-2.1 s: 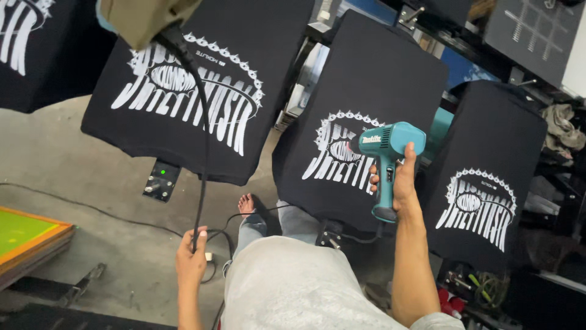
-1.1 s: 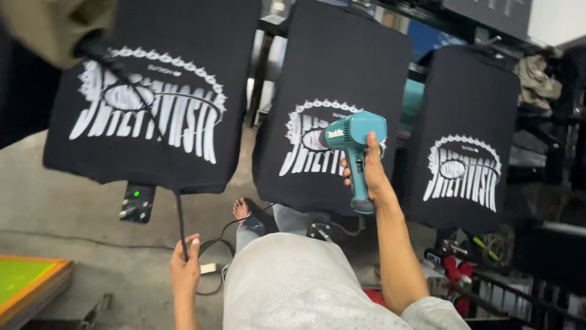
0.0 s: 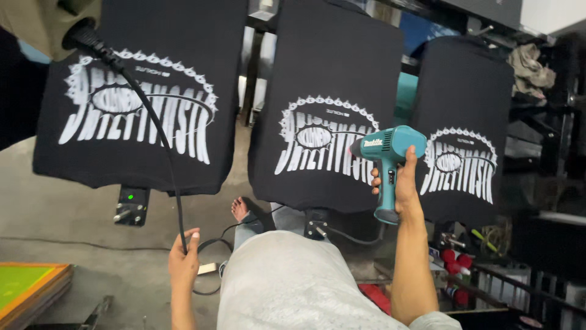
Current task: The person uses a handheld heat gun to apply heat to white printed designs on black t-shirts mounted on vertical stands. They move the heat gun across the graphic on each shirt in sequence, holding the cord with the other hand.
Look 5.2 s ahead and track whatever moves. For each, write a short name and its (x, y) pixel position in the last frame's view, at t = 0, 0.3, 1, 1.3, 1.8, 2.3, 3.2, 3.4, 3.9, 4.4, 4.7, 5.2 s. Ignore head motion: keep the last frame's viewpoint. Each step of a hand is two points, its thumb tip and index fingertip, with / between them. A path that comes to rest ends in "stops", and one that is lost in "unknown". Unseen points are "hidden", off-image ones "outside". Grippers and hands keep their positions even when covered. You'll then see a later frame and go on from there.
teal Makita heat gun: (389, 159) (367, 149) (318, 149) (358, 158) (408, 182) (383, 177) (322, 164) (350, 167) (402, 190) (403, 200) (387, 188) (352, 172)
black power cord: (182, 234) (173, 244) (169, 250) (167, 246) (176, 228) (177, 232) (171, 252) (171, 244) (179, 221) (182, 220) (174, 232) (169, 244)
beige power socket box: (50, 20) (11, 39) (65, 46) (13, 42) outside (38, 8) (41, 56) (20, 38) outside outside (41, 5) (73, 45)
left hand: (195, 235)/(200, 232) (186, 243)/(190, 240) (178, 253)/(179, 244) (180, 249)/(185, 238) (188, 230)/(196, 225) (187, 232)/(194, 226) (180, 251)/(183, 246) (183, 245)/(185, 238) (193, 222)/(195, 218) (198, 221)/(200, 218) (188, 231)/(190, 227) (177, 243)/(178, 238)
right hand: (413, 146)/(372, 159) (389, 134)/(351, 150) (338, 134)/(307, 159) (381, 144)/(347, 167) (436, 174)/(392, 180) (408, 166)/(367, 178) (338, 149)/(304, 166) (367, 154)/(334, 171) (428, 183)/(386, 187) (428, 193)/(385, 199) (411, 178)/(370, 188) (370, 157)/(335, 172)

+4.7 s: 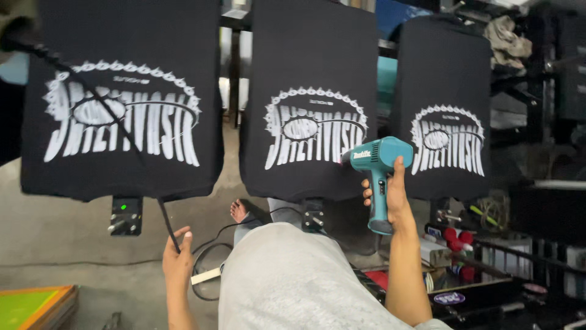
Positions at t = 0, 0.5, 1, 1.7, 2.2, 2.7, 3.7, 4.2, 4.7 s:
teal Makita heat gun: (379, 170) (342, 157) (314, 158) (329, 171) (351, 148) (316, 148) (343, 150) (360, 116) (364, 117)
black power cord: (173, 237) (164, 253) (142, 267) (163, 252) (145, 253) (140, 244) (146, 224) (129, 166) (129, 166)
beige power socket box: (13, 23) (41, 64) (15, 48) outside outside outside outside outside outside
left hand: (187, 235)/(189, 231) (179, 248)/(179, 244) (156, 261)/(154, 259) (180, 248)/(180, 243) (153, 251)/(157, 244) (151, 244)/(162, 245) (170, 234)/(152, 236) (264, 185)/(256, 168) (291, 203)/(286, 170)
right hand: (401, 156)/(363, 171) (357, 140)/(326, 160) (325, 137)/(301, 161) (350, 157)/(312, 173) (379, 136)/(335, 151) (329, 137)/(305, 164) (360, 142)/(330, 166) (382, 103)/(344, 123) (386, 105)/(351, 125)

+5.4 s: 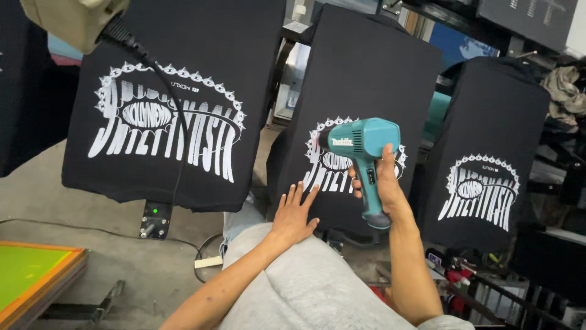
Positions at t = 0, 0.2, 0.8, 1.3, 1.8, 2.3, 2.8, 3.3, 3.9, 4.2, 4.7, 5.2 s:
teal Makita heat gun: (364, 155) (356, 149) (359, 136) (370, 136) (422, 149) (434, 184) (435, 174) (425, 154) (413, 143) (404, 138) (387, 133) (375, 131)
left hand: (317, 221)/(316, 185) (317, 219)/(316, 186) (315, 224)/(313, 192) (308, 223)/(308, 195) (302, 225)/(304, 193) (301, 226)/(305, 194) (301, 225)/(304, 192) (301, 222)/(305, 190) (306, 216)/(306, 186) (306, 217)/(307, 186) (309, 214)/(309, 183) (311, 213)/(311, 181)
right hand: (392, 140)/(349, 159) (373, 136)/(341, 165) (376, 126)/(342, 142) (386, 128)/(352, 141) (450, 142)/(404, 150) (463, 180)/(416, 181) (464, 170)/(417, 169) (459, 147)/(408, 153) (445, 133)/(397, 141) (437, 127)/(389, 136) (416, 120)/(375, 132) (400, 118)/(360, 131)

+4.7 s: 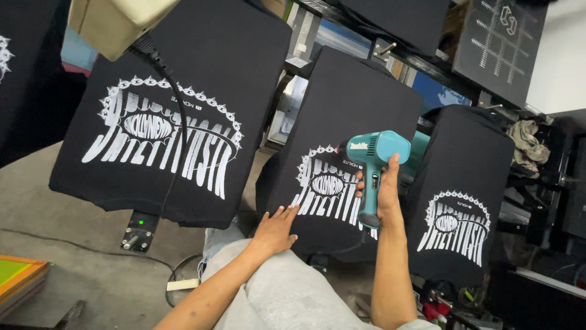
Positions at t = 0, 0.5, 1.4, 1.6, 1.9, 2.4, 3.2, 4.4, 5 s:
teal Makita heat gun: (374, 163) (363, 161) (374, 193) (383, 198) (395, 244) (360, 252) (357, 224) (297, 201) (380, 234)
black power cord: (169, 192) (169, 192) (169, 176) (151, 199) (59, 270) (96, 261) (206, 263) (210, 290) (202, 267)
beige power socket box: (117, 22) (117, 22) hidden hidden hidden (45, 101) (407, 131) (396, 155) (384, 126)
left hand: (294, 237)/(297, 206) (297, 236)/(299, 204) (188, 169)/(147, 146) (154, 184)/(149, 183) (63, 237)/(59, 237) (107, 248)/(108, 240) (207, 252)/(207, 257) (218, 286)/(216, 292) (189, 256)/(191, 270)
right hand: (399, 153)/(362, 162) (385, 150)/(348, 160) (402, 193)/(359, 194) (397, 196)/(365, 197) (416, 246)/(379, 244) (382, 253)/(343, 259) (383, 223)/(342, 223) (313, 193)/(284, 204) (402, 230)/(365, 237)

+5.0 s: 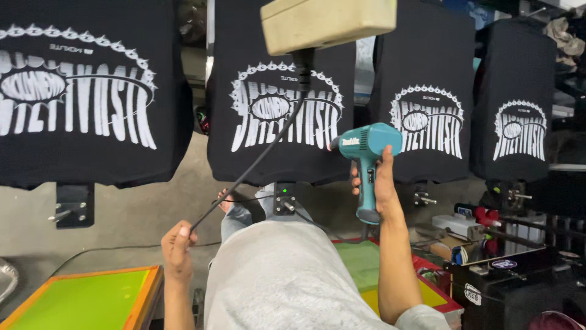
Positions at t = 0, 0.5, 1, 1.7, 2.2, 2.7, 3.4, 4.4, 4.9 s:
teal Makita heat gun: (368, 157) (380, 155) (337, 140) (262, 137) (326, 131) (380, 135) (283, 130) (366, 122) (300, 114)
black power cord: (191, 229) (183, 221) (181, 222) (164, 232) (179, 210) (188, 188) (155, 176) (165, 166) (154, 170)
beige power socket box: (328, 22) (265, 9) (316, 6) (295, 5) outside outside (308, 17) outside outside
left hand: (184, 229)/(193, 243) (176, 217)/(187, 234) (173, 219)/(183, 236) (155, 230)/(167, 247) (172, 209)/(183, 220) (183, 189)/(191, 196) (147, 180)/(160, 198) (157, 169)/(166, 186) (144, 172)/(158, 185)
right hand: (389, 145)/(355, 166) (403, 145)/(365, 157) (356, 126)/(323, 146) (273, 121)/(260, 162) (342, 118)/(317, 144) (398, 124)/(367, 146) (298, 117)/(277, 147) (384, 112)/(353, 132) (315, 95)/(289, 125)

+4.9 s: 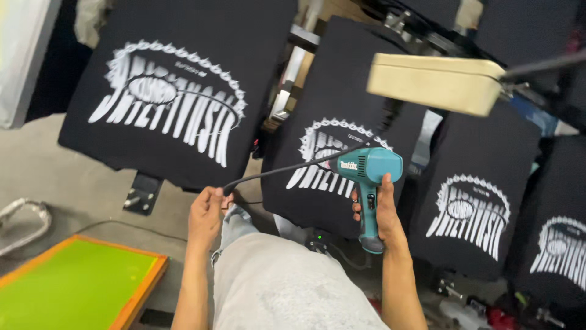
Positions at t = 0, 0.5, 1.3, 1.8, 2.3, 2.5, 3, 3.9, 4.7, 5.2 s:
teal Makita heat gun: (368, 181) (343, 162) (433, 198) (412, 182) (364, 159) (349, 152) (392, 164) (393, 170) (381, 158) (437, 192)
black power cord: (225, 189) (212, 186) (235, 190) (233, 190) (223, 185) (202, 174) (171, 160) (188, 160) (191, 165) (212, 163)
beige power socket box: (435, 83) (416, 47) (400, 97) (407, 73) (447, 85) (427, 46) (369, 42) (416, 43) (375, 43) (395, 53)
left hand: (217, 188)/(224, 202) (206, 189)/(213, 199) (230, 190)/(232, 203) (229, 191)/(230, 204) (216, 183)/(221, 193) (196, 176)/(203, 185) (167, 165)/(171, 173) (184, 161)/(190, 166) (186, 166)/(191, 176) (208, 164)/(210, 173)
right hand: (390, 172)/(353, 185) (361, 151)/(327, 170) (457, 194)/(417, 199) (437, 176)/(395, 182) (384, 149)/(347, 162) (369, 141)/(332, 154) (410, 157)/(376, 172) (414, 161)/(377, 173) (396, 152)/(367, 167) (462, 189)/(420, 191)

